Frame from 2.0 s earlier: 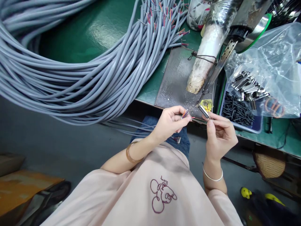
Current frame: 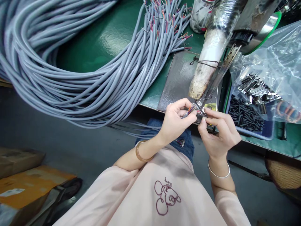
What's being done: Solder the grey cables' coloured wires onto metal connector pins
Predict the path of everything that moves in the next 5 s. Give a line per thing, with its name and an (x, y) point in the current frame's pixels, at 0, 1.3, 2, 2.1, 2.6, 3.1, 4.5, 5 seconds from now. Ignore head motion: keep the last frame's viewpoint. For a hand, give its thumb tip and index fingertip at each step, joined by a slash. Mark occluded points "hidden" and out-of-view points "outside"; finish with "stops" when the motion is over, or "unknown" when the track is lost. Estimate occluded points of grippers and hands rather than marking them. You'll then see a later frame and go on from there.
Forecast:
grey cable with coloured wire ends: (188, 113) (187, 113) (187, 127) (187, 129) (191, 121) (196, 124) (191, 129) (192, 128)
metal multi-pin connector: (200, 108) (200, 106) (204, 121) (203, 124) (196, 133) (196, 132) hidden hidden
left hand: (198, 112)/(191, 115) (199, 112)/(193, 114) (200, 128)/(195, 129) (201, 131)/(198, 132) (195, 123)/(194, 123) (200, 130)/(197, 129) (200, 130)/(200, 128) (200, 130)/(200, 127)
right hand: (203, 119)/(203, 122) (202, 116)/(202, 117) (210, 122)/(213, 123) (207, 123)/(211, 125) (206, 147)/(204, 148) (206, 126)/(204, 125) (204, 126)/(204, 128) (203, 127)/(204, 131)

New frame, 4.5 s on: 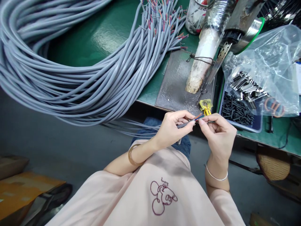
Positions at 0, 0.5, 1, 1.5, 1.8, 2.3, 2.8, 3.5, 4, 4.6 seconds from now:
grey cable with coloured wire ends: (188, 123) (189, 122) (186, 118) (186, 119) (189, 122) (187, 118) (186, 112) (187, 109) stops
metal multi-pin connector: hidden hidden (196, 127) (196, 127) (202, 122) (201, 117) (199, 112) (199, 109) stops
thin silver solder wire: hidden hidden (214, 96) (218, 96) (218, 98) (218, 100) (218, 102) hidden hidden hidden
left hand: (197, 123)/(196, 122) (197, 123)/(197, 121) (198, 122)/(190, 121) (197, 123)/(189, 123) (197, 126)/(194, 123) (196, 120)/(187, 120) (196, 115)/(185, 114) (196, 110)/(186, 110) (199, 109)/(187, 107) (197, 112)/(186, 109)
right hand: (200, 119)/(200, 122) (199, 121)/(200, 124) (212, 120)/(213, 116) (221, 120)/(221, 113) (201, 124)/(198, 113) (200, 122)/(203, 111) (223, 128)/(228, 125) (202, 118)/(204, 121) stops

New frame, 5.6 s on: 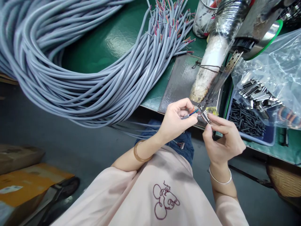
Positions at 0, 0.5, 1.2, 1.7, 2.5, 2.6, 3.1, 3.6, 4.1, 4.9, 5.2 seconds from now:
grey cable with coloured wire ends: (188, 116) (188, 119) (193, 129) (193, 130) (192, 128) (191, 128) (182, 129) (183, 133) (190, 122) (189, 117) (188, 119)
metal multi-pin connector: (204, 115) (204, 119) (204, 129) (203, 130) (201, 132) (202, 126) (200, 122) (203, 129) (202, 118) (203, 113) (201, 116)
left hand: (198, 116)/(190, 115) (199, 121)/(192, 120) (198, 135)/(200, 129) (201, 132)/(199, 129) (200, 131)/(194, 129) (201, 132)/(197, 129) (192, 120)/(187, 120) (194, 125)/(188, 125) (201, 124)/(192, 124) (199, 116)/(191, 117) (198, 119)/(190, 119)
right hand: (206, 124)/(208, 128) (205, 127)/(207, 132) (205, 133)/(204, 124) (206, 133)/(207, 132) (203, 133)/(202, 129) (203, 133)/(203, 132) (248, 138)/(256, 134) (210, 132)/(212, 135) (207, 126)/(210, 127) (206, 121)/(207, 124) (205, 125)/(207, 129)

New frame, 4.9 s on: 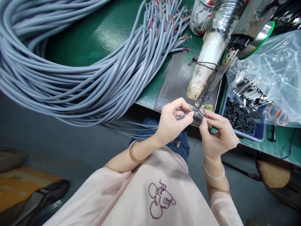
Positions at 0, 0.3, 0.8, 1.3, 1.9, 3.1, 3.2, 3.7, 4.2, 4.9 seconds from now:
grey cable with coloured wire ends: (185, 114) (185, 116) (184, 116) (183, 116) (188, 120) (184, 118) (184, 117) (184, 114) stops
metal multi-pin connector: (199, 110) (197, 113) (197, 111) (198, 110) (201, 119) (197, 112) (197, 111) (199, 110) (197, 111) (197, 108)
left hand: (195, 113)/(188, 115) (195, 116)/(186, 116) (194, 113)/(188, 116) (195, 112)/(189, 115) (195, 121)/(190, 118) (193, 117)/(188, 119) (193, 116)/(188, 118) stops
right hand: (202, 119)/(203, 121) (201, 122)/(203, 126) (200, 121)/(202, 124) (199, 119)/(201, 123) (212, 123)/(215, 123) (200, 122)/(201, 125) (200, 121)/(201, 124) (201, 118)/(203, 121) (200, 122)/(202, 125) (201, 117)/(200, 119)

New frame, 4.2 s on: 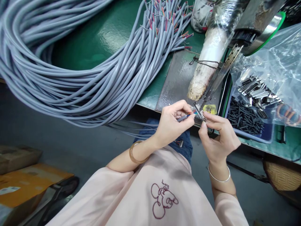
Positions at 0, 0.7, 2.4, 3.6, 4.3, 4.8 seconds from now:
grey cable with coloured wire ends: (185, 117) (185, 115) (182, 130) (188, 131) (189, 128) (185, 124)
metal multi-pin connector: (199, 112) (199, 109) (199, 123) (203, 129) (202, 126) (198, 117)
thin silver solder wire: hidden hidden (233, 118) (236, 125) (234, 122) hidden
left hand: (196, 116)/(190, 118) (195, 115)/(194, 117) (190, 124)/(190, 123) (195, 133)/(191, 129) (201, 132)/(194, 128) (195, 123)/(194, 124)
right hand: (202, 123)/(204, 127) (203, 119)/(203, 120) (236, 139)/(263, 142) (223, 147)/(226, 145) (243, 146)/(256, 144) (202, 126)/(203, 129)

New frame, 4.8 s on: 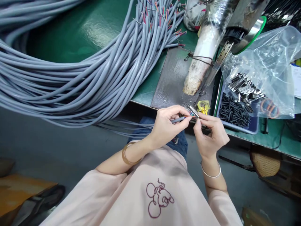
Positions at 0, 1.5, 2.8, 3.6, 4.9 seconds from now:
grey cable with coloured wire ends: (181, 119) (178, 113) (180, 114) (180, 110) (182, 137)
metal multi-pin connector: (193, 112) (192, 106) (193, 106) (194, 102) (199, 134)
left hand: (190, 118)/(189, 118) (187, 111)/(188, 112) (187, 113)/(188, 114) (188, 109)/(189, 111) (192, 137)/(191, 139)
right hand: (197, 120)/(198, 122) (193, 116)/(195, 120) (196, 115)/(198, 119) (196, 110)/(197, 113) (218, 129)/(219, 131)

